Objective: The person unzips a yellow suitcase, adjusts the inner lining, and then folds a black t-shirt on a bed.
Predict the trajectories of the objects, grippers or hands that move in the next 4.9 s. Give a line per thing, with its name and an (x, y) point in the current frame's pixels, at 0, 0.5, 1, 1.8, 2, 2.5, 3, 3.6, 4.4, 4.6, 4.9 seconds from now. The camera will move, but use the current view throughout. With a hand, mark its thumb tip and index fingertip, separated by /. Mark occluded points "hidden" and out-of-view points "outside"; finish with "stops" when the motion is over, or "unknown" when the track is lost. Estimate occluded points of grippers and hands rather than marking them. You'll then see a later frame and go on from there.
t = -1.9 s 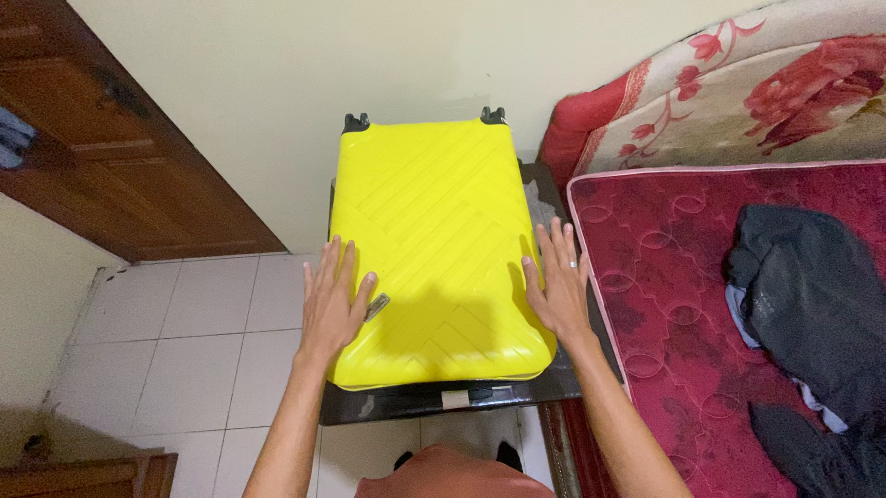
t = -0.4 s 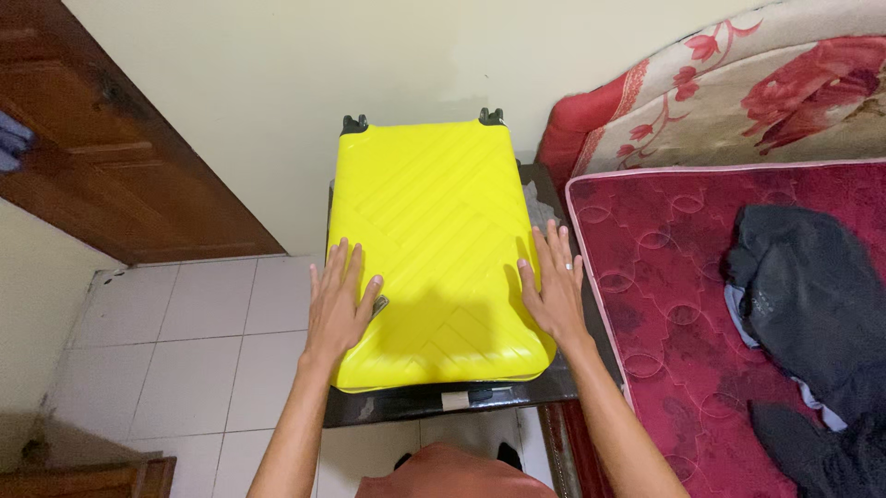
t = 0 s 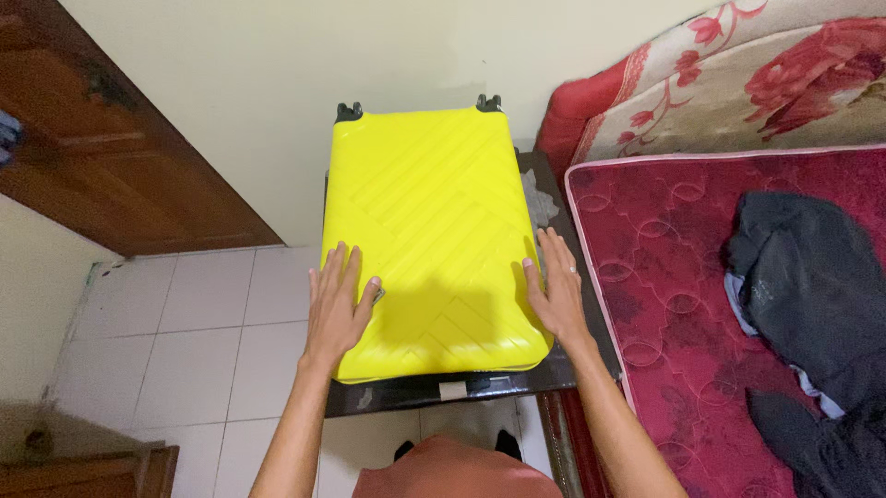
yellow hard-shell suitcase: (429, 235) (429, 212) (429, 205) (425, 216) (426, 219) (436, 219) (450, 224) (481, 235) (500, 211) (502, 206) (491, 211)
left hand: (375, 281)/(353, 249) (327, 285)/(312, 275) (311, 288)/(336, 287) (319, 284)/(332, 281) (316, 277)/(335, 282) (333, 291)/(342, 304) (355, 305)/(357, 331) (429, 349)/(436, 386) (344, 181)/(332, 180) (369, 151)/(355, 141) (381, 142)/(366, 139)
right hand: (530, 264)/(543, 233) (555, 263)/(547, 256) (548, 282)/(530, 277) (551, 280)/(524, 282) (556, 292)/(530, 288) (483, 366)/(496, 363) (506, 367)/(524, 355) (591, 340)/(602, 323) (682, 243)/(695, 236) (619, 205)/(633, 192) (566, 171)/(581, 152)

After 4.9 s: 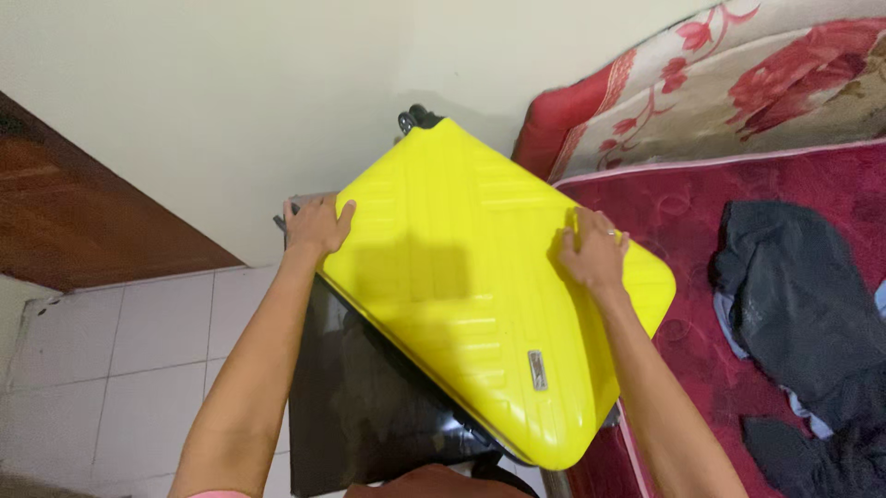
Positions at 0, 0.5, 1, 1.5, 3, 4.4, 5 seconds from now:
yellow hard-shell suitcase: (485, 279) (495, 272) (477, 287) (474, 290) (472, 304) (461, 297) (470, 293)
left hand: (350, 203)/(332, 196) (353, 218)/(316, 218) (341, 244)/(305, 256) (426, 159)/(421, 166) (398, 168)/(390, 182) (336, 175)/(352, 190) (386, 207)/(396, 200)
right hand: (567, 230)/(581, 205) (542, 198)/(552, 176) (488, 188)/(488, 170) (474, 171)/(477, 179) (426, 181)/(423, 189) (386, 204)/(387, 201) (393, 201)/(399, 205)

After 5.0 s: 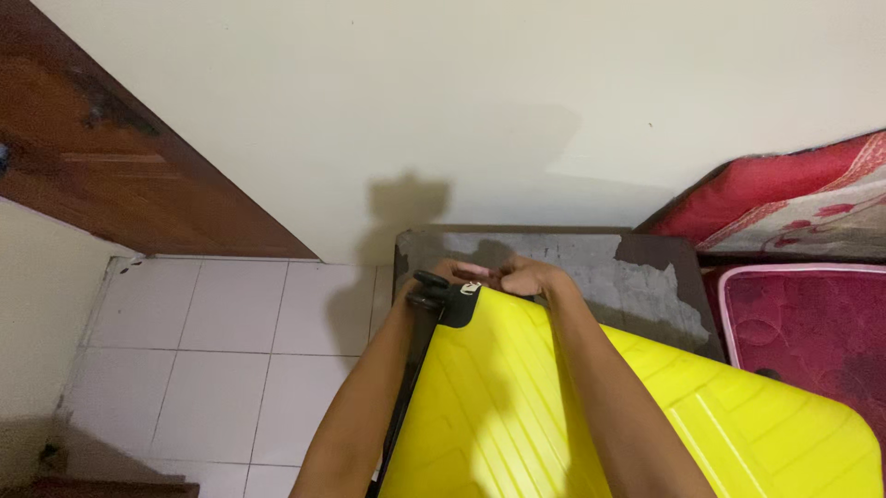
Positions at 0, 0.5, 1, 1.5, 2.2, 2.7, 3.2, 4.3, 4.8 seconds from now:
yellow hard-shell suitcase: (574, 436) (572, 435) (592, 445) (599, 455) (618, 489) outside outside outside outside
left hand: (477, 283)/(489, 272) (478, 291)/(487, 284) (444, 272)/(453, 272) (421, 302)/(422, 302) (377, 412)/(382, 412) (345, 487)/(348, 478) outside outside outside
right hand: (491, 289)/(495, 287) (495, 278)/(496, 284) (503, 275)/(520, 292) (504, 298)/(506, 275) (532, 407)/(523, 369) (571, 486)/(567, 448) outside outside outside

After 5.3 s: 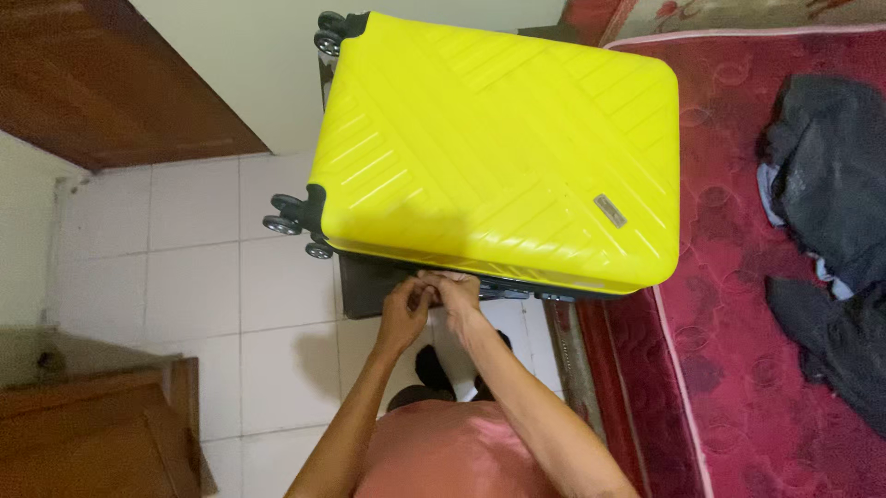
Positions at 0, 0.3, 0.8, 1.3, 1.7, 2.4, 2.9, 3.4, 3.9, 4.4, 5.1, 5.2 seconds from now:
yellow hard-shell suitcase: (498, 155) (489, 159) (480, 169) (481, 168) (482, 167) (490, 164) (494, 157) (494, 152) (502, 156) (519, 133) (506, 138) (510, 137)
left hand: (427, 293)/(430, 291) (402, 270)/(409, 281) (397, 277)/(407, 282) (398, 280)/(402, 287) (403, 285)/(404, 293) (474, 281)/(475, 288) (471, 283)/(469, 286) (481, 273)/(469, 282) (552, 276)/(530, 302) (656, 157)/(646, 117) (646, 117)/(632, 77) (650, 112)/(635, 73)
right hand: (424, 277)/(424, 278) (427, 288)/(428, 283) (481, 306)/(487, 306) (596, 324)/(603, 325) (636, 309)/(640, 303) (663, 279)/(662, 272) (682, 247)/(680, 238) (668, 217)/(668, 206) (661, 223)/(663, 211) (694, 195)/(690, 184) (666, 115)/(653, 105) (664, 97)/(650, 87)

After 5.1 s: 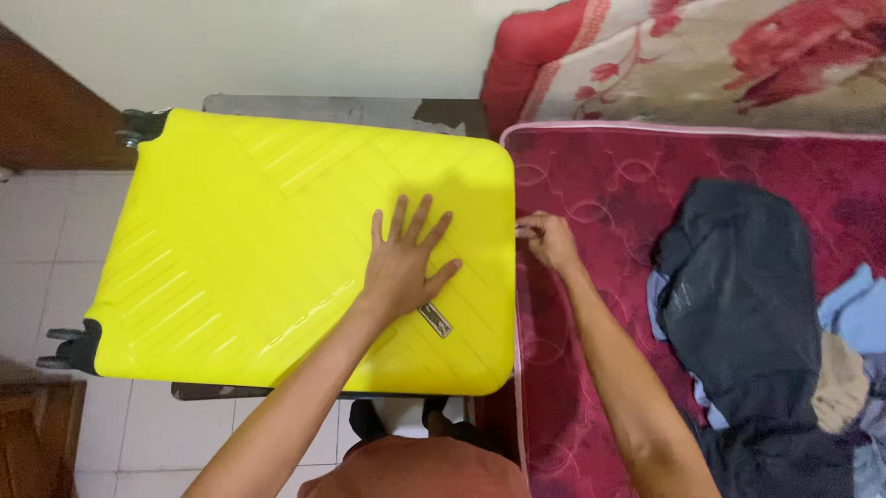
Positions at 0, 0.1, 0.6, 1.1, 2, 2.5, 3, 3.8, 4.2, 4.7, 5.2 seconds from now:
yellow hard-shell suitcase: (321, 253) (327, 251) (325, 253) (331, 262) (348, 258) (351, 257) (325, 259) (341, 262) (314, 268) (287, 250) (338, 192)
left hand: (455, 265)/(446, 215) (458, 261)/(449, 211) (458, 258)/(445, 208) (458, 259)/(444, 210) (330, 178)/(319, 140) (322, 184)/(314, 141) (99, 231)/(79, 217) outside/(78, 323) outside outside (157, 257)/(103, 263)
right hand: (527, 234)/(515, 222) (529, 213)/(515, 200) (505, 160)/(498, 155) (455, 152)/(454, 158) (451, 144)/(459, 141) (442, 137)/(452, 129) (525, 195)/(528, 191) (529, 317)/(513, 309) (600, 265)/(584, 256) (546, 212)/(543, 199) (552, 123)/(561, 107)

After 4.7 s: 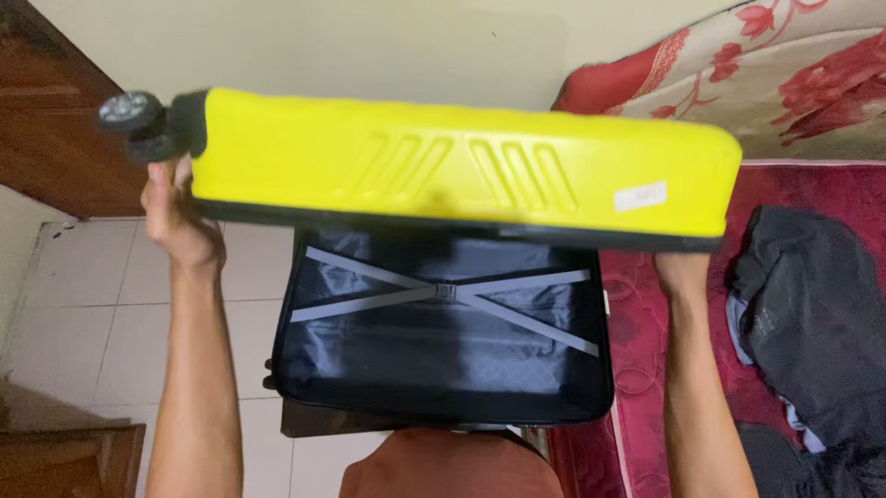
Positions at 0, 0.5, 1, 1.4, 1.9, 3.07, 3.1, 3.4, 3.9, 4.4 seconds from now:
yellow hard-shell suitcase: (450, 249) (452, 209) (461, 210) (458, 197) (459, 203) (456, 189) (456, 192) (446, 221) stops
left hand: (161, 166)/(191, 124) (301, 269)/(250, 277) (325, 386)/(298, 399) (291, 337)/(287, 347) (350, 346)/(313, 347) (273, 301)/(267, 304) (269, 295)/(263, 296) (242, 254)/(236, 261) (239, 279)/(232, 266) (226, 306)/(218, 297)
right hand: (661, 213)/(656, 202) (663, 137)/(668, 123) (692, 129)/(693, 121) (677, 147)/(676, 151) (670, 172)/(735, 104) (670, 240)/(763, 187) (670, 248)/(763, 198) (650, 319)/(720, 300) (625, 329)/(647, 330) (620, 321)/(633, 334)

